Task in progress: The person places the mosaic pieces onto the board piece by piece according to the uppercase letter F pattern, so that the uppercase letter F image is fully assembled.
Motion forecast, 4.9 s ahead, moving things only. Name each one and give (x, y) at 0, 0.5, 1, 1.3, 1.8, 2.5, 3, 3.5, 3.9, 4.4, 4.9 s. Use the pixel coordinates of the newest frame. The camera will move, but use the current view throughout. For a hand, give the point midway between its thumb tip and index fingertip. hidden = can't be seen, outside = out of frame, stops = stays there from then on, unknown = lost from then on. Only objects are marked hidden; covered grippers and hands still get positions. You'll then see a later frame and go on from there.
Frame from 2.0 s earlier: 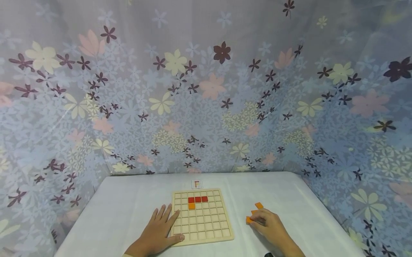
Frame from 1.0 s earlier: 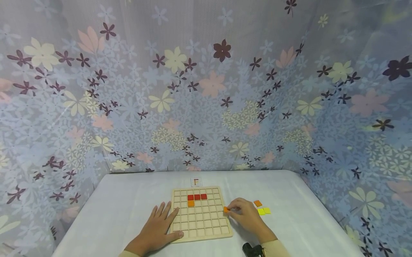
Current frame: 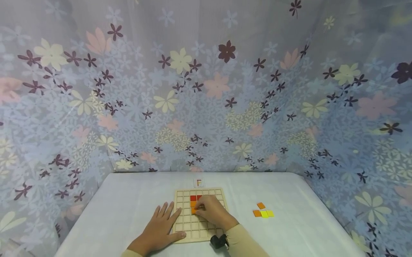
orange square tile: (257, 213) (257, 213) (257, 213) (257, 213) (257, 213) (257, 213) (256, 213) (256, 213) (255, 213) (255, 213) (249, 211)
right hand: (200, 209) (199, 210) (200, 211) (204, 211) (237, 209) (263, 211) (260, 212) (260, 213) (260, 213) (259, 213) (254, 211)

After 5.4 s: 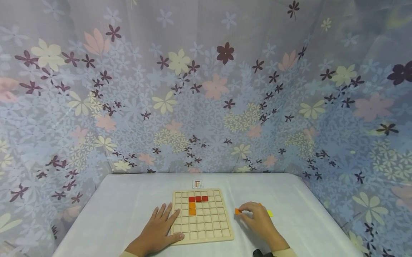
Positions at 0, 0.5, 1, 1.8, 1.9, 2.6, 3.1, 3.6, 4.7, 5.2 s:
orange square tile: (238, 211) (212, 217) (193, 219) stops
orange square tile: (259, 206) (259, 206) (259, 206) (259, 206) (259, 206) (259, 206) (259, 206) (259, 206) (253, 204) (236, 205)
right hand: (242, 211) (216, 216) (198, 217) (198, 217) (200, 215) (246, 196) (264, 197) (261, 204) (256, 202) (240, 203)

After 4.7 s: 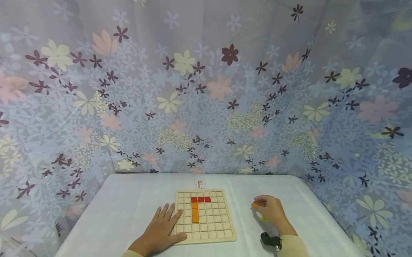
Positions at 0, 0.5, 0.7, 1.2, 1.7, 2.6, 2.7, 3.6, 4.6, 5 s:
orange square tile: (256, 205) (239, 206) (233, 208) (215, 215) (197, 227) stops
right hand: (259, 203) (243, 204) (237, 205) (218, 214) (200, 225) (203, 221) (208, 217) (264, 213) (267, 215) (267, 215)

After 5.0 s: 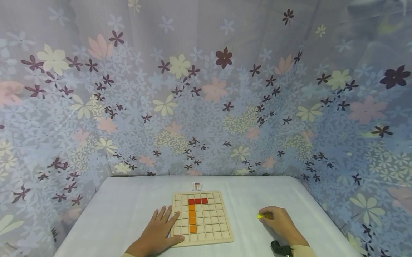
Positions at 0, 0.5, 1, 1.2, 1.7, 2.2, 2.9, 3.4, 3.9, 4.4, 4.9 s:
yellow square tile: (261, 216) (257, 215) (245, 211) (236, 211) (214, 212) (202, 215) stops
right hand: (264, 215) (260, 214) (249, 209) (240, 209) (218, 210) (206, 214) (203, 212) (230, 208) (269, 212) (274, 216) (274, 216)

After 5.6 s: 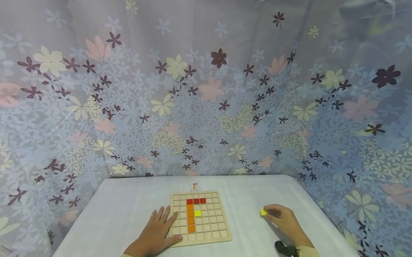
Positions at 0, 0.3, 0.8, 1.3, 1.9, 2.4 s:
yellow square tile: (264, 212) (256, 211) (230, 212) (209, 213) (204, 212) (204, 213)
right hand: (269, 210) (261, 209) (236, 209) (215, 210) (209, 210) (212, 207)

